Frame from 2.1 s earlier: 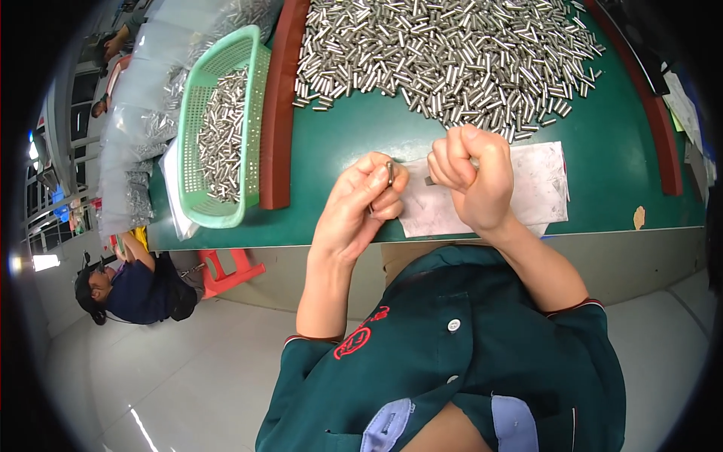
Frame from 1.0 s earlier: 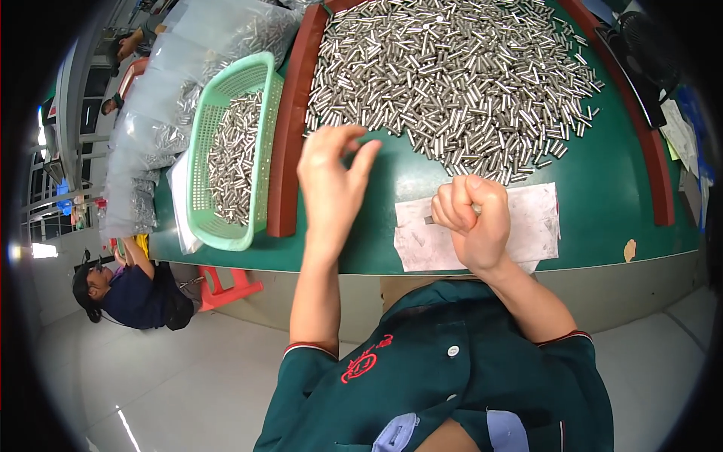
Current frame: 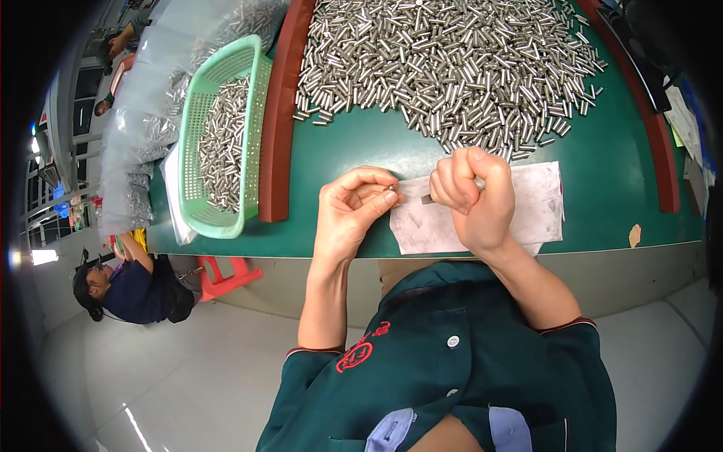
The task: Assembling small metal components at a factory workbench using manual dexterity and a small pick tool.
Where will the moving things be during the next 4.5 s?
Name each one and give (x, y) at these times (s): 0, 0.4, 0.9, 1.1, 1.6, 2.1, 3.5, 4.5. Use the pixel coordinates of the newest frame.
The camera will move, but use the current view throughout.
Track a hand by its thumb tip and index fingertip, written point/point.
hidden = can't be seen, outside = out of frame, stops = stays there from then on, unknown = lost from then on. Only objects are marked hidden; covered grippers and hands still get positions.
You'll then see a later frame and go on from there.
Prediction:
small metal pin: (391, 188) (395, 193) (415, 203) (414, 204) (417, 203) (397, 194) hidden hidden
small metal pin: hidden hidden hidden hidden hidden hidden (401, 153) (418, 202)
left hand: (391, 196)/(388, 183) (396, 203)/(394, 191) (406, 209)/(403, 203) (406, 209)/(403, 203) (407, 208)/(405, 203) (387, 190)/(400, 183) (395, 159)/(392, 155) (409, 210)/(405, 203)
right hand: (465, 153)/(473, 198) (466, 156)/(474, 201) (475, 150)/(478, 196) (477, 152)/(477, 199) (460, 163)/(466, 213) (458, 154)/(464, 202) (455, 161)/(466, 204) (481, 154)/(481, 201)

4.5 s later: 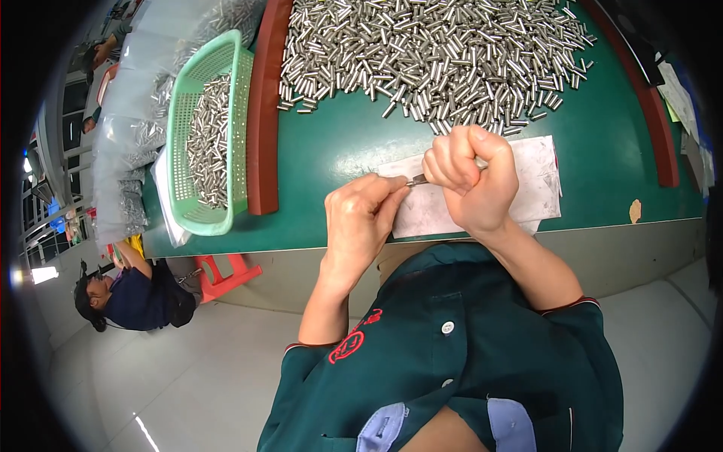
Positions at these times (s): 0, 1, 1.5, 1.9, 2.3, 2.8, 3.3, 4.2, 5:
small metal pin: (409, 183) (411, 183) (360, 160) (350, 164) hidden hidden hidden hidden hidden
small metal pin: (389, 110) (389, 110) (389, 110) (389, 110) (396, 107) (371, 156) (370, 156) hidden hidden
left hand: (400, 192)/(395, 185) (398, 196)/(396, 199) (354, 161)/(359, 161) (338, 134)/(350, 152) (397, 113)/(381, 115) (366, 161)/(369, 149) (362, 161)/(371, 150) (340, 134)/(355, 152) (368, 104)/(359, 105)
right hand: (470, 128)/(473, 177) (444, 149)/(457, 189) (446, 135)/(460, 180) (448, 135)/(462, 179) (449, 138)/(463, 182) (450, 136)/(464, 180) stops

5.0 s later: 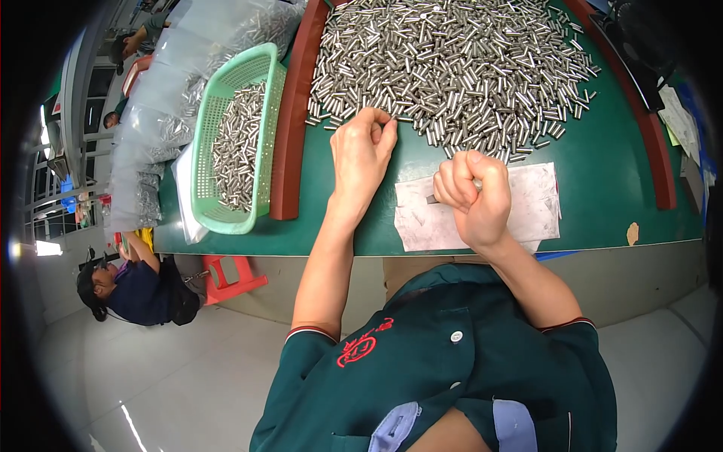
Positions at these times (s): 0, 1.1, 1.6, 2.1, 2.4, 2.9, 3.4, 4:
small metal pin: hidden (382, 157) (381, 156) (370, 157) (422, 208) (421, 203) (422, 204) (417, 199)
left hand: (388, 127)/(381, 127) (380, 162)/(387, 152) (374, 156)/(389, 154) (364, 150)/(384, 153) (418, 213)/(416, 210) (409, 210)/(404, 209) (410, 211)/(407, 210) (406, 206)/(401, 209)

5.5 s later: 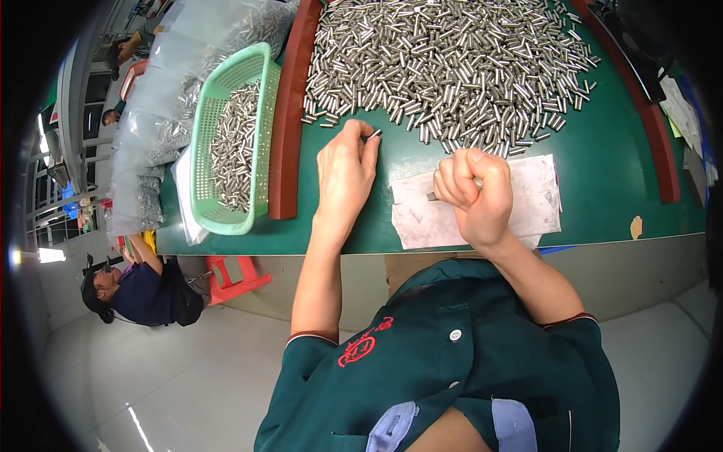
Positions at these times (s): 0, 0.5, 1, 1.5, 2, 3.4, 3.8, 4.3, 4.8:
small metal pin: (375, 134) (387, 148) (392, 159) (423, 201) (422, 202) hidden hidden hidden hidden
small metal pin: hidden hidden hidden hidden hidden hidden (410, 160) (385, 182) (396, 184)
left hand: (371, 141)/(362, 137) (381, 151)/(381, 152) (389, 167)/(388, 169) (413, 207)/(410, 204) (414, 207)/(410, 206) (394, 137)/(399, 130) (396, 163)/(390, 163) (373, 183)/(383, 177) (388, 190)/(394, 188)
right hand: (464, 157)/(475, 198) (465, 154)/(474, 194) (468, 154)/(476, 194) (481, 151)/(483, 196) unknown

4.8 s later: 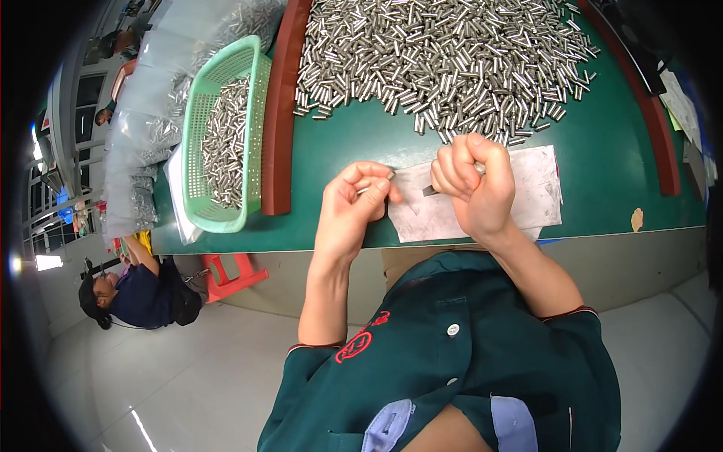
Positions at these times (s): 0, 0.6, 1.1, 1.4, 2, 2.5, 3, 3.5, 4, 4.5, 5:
small metal pin: (391, 175) (406, 198) (413, 194) (413, 195) (413, 197) (393, 187) hidden hidden hidden hidden hidden
small metal pin: hidden hidden hidden hidden hidden hidden hidden (396, 112) (410, 191) stops
left hand: (383, 182)/(389, 180) (399, 204)/(392, 201) (403, 201)/(396, 201) (404, 202)/(397, 202) (403, 204)/(399, 203) (390, 193)/(386, 192) (334, 155)/(354, 179) (388, 119)/(380, 124) (400, 196)/(394, 194) stops
right hand: (465, 139)/(475, 183) (472, 140)/(479, 186) (463, 137)/(474, 182) (463, 137)/(474, 182) (436, 160)/(449, 198) (449, 147)/(458, 193) unknown

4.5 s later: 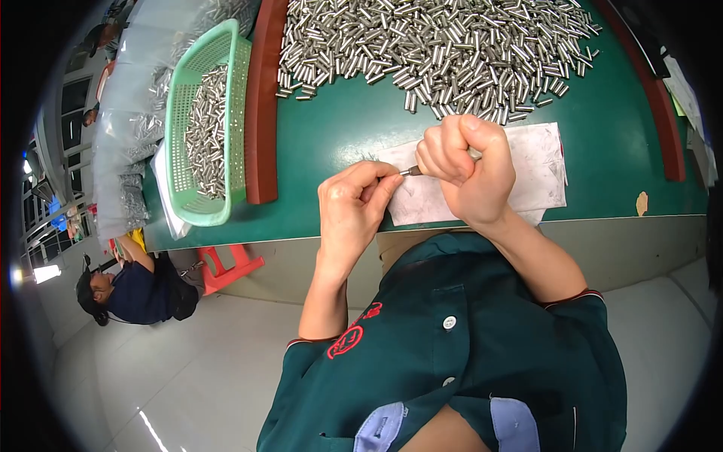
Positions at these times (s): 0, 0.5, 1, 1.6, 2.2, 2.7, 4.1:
small metal pick tool: (416, 171) (417, 173) (417, 176) (416, 170) (420, 166) (435, 163) (429, 171)
small metal pin: (404, 173) (403, 172) (368, 164) hidden hidden hidden hidden
left hand: (394, 177)/(389, 174) (395, 179)/(390, 178) (356, 163)/(364, 162) (374, 107)/(368, 113) (391, 171)/(387, 173) (403, 176)/(397, 171) (380, 145)/(389, 154)
right hand: (457, 122)/(468, 169) (425, 139)/(439, 172) (439, 124)/(454, 167) (446, 127)/(460, 169) (463, 111)/(470, 161) (480, 106)/(487, 157) (454, 127)/(466, 168)

